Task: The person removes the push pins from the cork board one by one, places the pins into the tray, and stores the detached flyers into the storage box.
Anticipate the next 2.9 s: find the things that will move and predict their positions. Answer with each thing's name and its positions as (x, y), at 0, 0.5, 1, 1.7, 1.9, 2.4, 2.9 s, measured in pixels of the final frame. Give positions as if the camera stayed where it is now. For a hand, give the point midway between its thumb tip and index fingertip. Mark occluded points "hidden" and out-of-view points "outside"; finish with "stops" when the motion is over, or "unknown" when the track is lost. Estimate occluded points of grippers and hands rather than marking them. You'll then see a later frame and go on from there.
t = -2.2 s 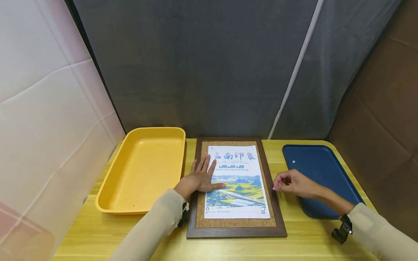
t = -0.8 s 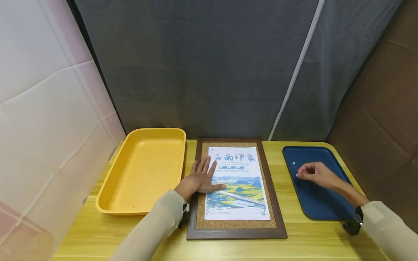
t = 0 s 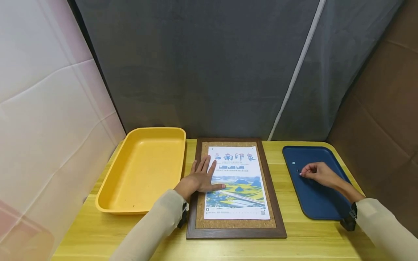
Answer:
right hand: (291, 174) (292, 175) (292, 175) (286, 172) (282, 171) (269, 173) (254, 181)

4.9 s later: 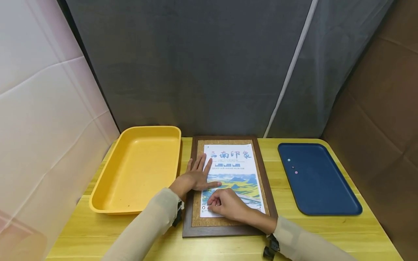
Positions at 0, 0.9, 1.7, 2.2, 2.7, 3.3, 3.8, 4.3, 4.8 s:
black push pin: (204, 207) (204, 207) hidden hidden hidden (208, 209) (216, 207) (226, 200) (236, 194)
right hand: (199, 206) (196, 207) (198, 206) (198, 208) (198, 209) (202, 209) (210, 206) (218, 200) (230, 194)

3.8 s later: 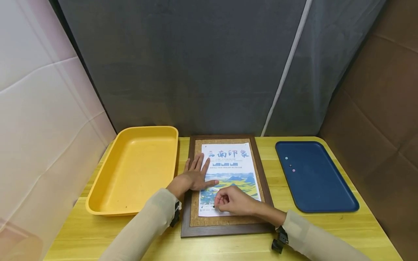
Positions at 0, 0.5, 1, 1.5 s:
black push pin: (214, 207) (224, 200) (234, 193) (245, 187)
right hand: (208, 206) (216, 199) (228, 194) (236, 187)

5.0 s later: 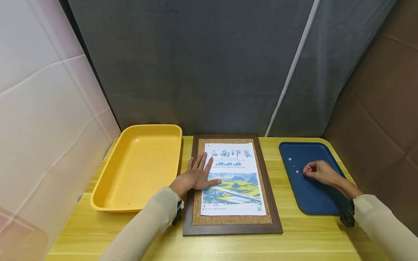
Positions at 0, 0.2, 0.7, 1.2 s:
right hand: (293, 173) (294, 173) (295, 164) (282, 159)

